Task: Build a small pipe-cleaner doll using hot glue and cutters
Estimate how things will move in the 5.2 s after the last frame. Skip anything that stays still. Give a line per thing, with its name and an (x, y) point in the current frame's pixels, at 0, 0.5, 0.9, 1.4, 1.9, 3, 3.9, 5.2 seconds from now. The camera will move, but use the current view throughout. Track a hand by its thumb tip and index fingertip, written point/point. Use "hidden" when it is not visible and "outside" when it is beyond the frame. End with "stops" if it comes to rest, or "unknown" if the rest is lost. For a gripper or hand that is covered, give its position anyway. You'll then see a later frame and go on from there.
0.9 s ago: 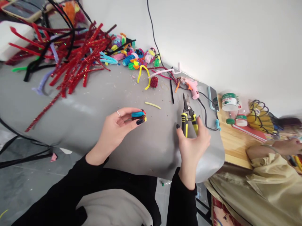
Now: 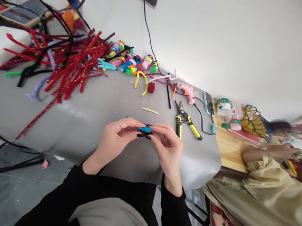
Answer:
multicolored pipe-cleaner doll body: (145, 131) (145, 129) (133, 116) (138, 116) (140, 116) (145, 122) (147, 124) (142, 130)
red glitter pipe-cleaner coil: (151, 88) (151, 88) (151, 88) (156, 94) (153, 112) (152, 115) (153, 118) (147, 118)
left hand: (143, 130)/(145, 128) (142, 127)/(144, 126) (134, 119)/(134, 109) (135, 119)/(143, 111) (138, 120)/(145, 113) (147, 126)/(146, 118) (149, 127)/(148, 118) (149, 125)/(147, 121)
right hand: (149, 133)/(148, 128) (149, 130)/(147, 126) (159, 93)/(157, 85) (153, 94)/(155, 87) (149, 112)/(156, 107) (154, 115)/(151, 110) (154, 118)/(155, 116) (162, 114)/(156, 111)

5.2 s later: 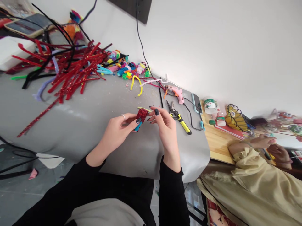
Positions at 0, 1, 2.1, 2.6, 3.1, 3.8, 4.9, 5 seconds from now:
multicolored pipe-cleaner doll body: (138, 125) (135, 121) (135, 117) (133, 113) (137, 117) (134, 116) (135, 119) (136, 120)
red glitter pipe-cleaner coil: (142, 115) (149, 102) stops
pink hot glue gun: (177, 93) (177, 92) (173, 102) (176, 98) (171, 98) (169, 98) (163, 101) (163, 101)
left hand: (143, 120)/(142, 118) (138, 124)/(137, 114) (139, 119)/(135, 112) (133, 113)/(132, 108) (140, 122)/(137, 114) (138, 121)/(136, 113) (140, 122)/(135, 116) (141, 123)/(136, 118)
right hand: (154, 109)/(149, 108) (176, 93)/(181, 93) (174, 111)/(180, 105) (175, 109)/(185, 103) (174, 108)/(181, 100) (172, 108)/(177, 100) (169, 110)/(172, 102) (169, 111)/(172, 102)

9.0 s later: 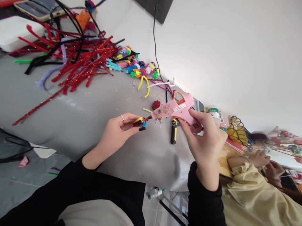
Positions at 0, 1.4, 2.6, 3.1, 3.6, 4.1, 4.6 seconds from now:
red glitter pipe-cleaner coil: (156, 105) (156, 105) (156, 120) (154, 123) (152, 123) stops
pink hot glue gun: (177, 109) (182, 99) (183, 103) stops
left hand: (144, 127)/(141, 121) (142, 123)/(138, 115) (143, 123)/(143, 117) (144, 125)/(140, 119) (143, 125)/(139, 121) stops
right hand: (182, 119)/(185, 114) (184, 100)/(188, 99) (158, 124)/(159, 114) (156, 124)/(158, 118) (154, 124)/(156, 119) (152, 123)/(153, 119) (152, 123)/(153, 119)

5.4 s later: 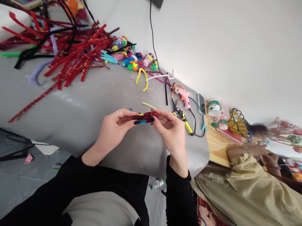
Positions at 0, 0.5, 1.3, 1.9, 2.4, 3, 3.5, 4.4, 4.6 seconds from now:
multicolored pipe-cleaner doll body: (141, 118) (140, 118) (141, 118) (141, 118) (140, 118) (141, 118) (141, 118) (135, 103) (136, 99)
red glitter pipe-cleaner coil: (150, 116) (149, 116) (149, 116) (149, 116) (149, 116) (150, 117) (149, 116) (142, 94) (138, 89)
left hand: (143, 120)/(137, 116) (143, 120)/(137, 116) (142, 120)/(137, 117) (142, 120)/(137, 117) (140, 120)/(136, 116) (141, 120)/(137, 117) (144, 119)/(137, 116) (139, 103)/(127, 103) (139, 101)/(127, 99)
right hand: (151, 118)/(151, 112) (151, 117)/(151, 112) (151, 118)/(151, 113) (151, 117)/(151, 112) (150, 117)/(150, 112) (151, 118)/(151, 113) (150, 117)/(151, 111) (155, 109)/(150, 103) (153, 108)/(148, 107)

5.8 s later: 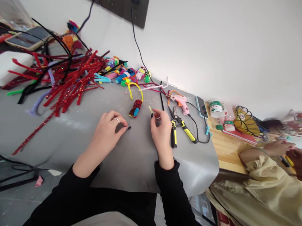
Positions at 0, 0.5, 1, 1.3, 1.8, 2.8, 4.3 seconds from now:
short pale yellow pipe cleaner: (151, 111) (148, 111) (146, 112) (146, 113) (145, 114) (147, 115) (145, 118)
tiny blue pipe-cleaner scrap: (128, 127) (117, 108) (105, 89) stops
left hand: (125, 125)/(125, 127) (117, 102)/(121, 98) (136, 115)/(140, 118) (137, 115)/(141, 116) (137, 115)/(140, 117) (138, 117)/(142, 120) (140, 118)/(141, 120)
right hand: (155, 117)/(151, 111) (153, 117)/(146, 113) (146, 119)/(142, 116) (146, 119)/(141, 119) (146, 119)/(141, 120) (148, 119)/(143, 120) (145, 120)/(139, 123)

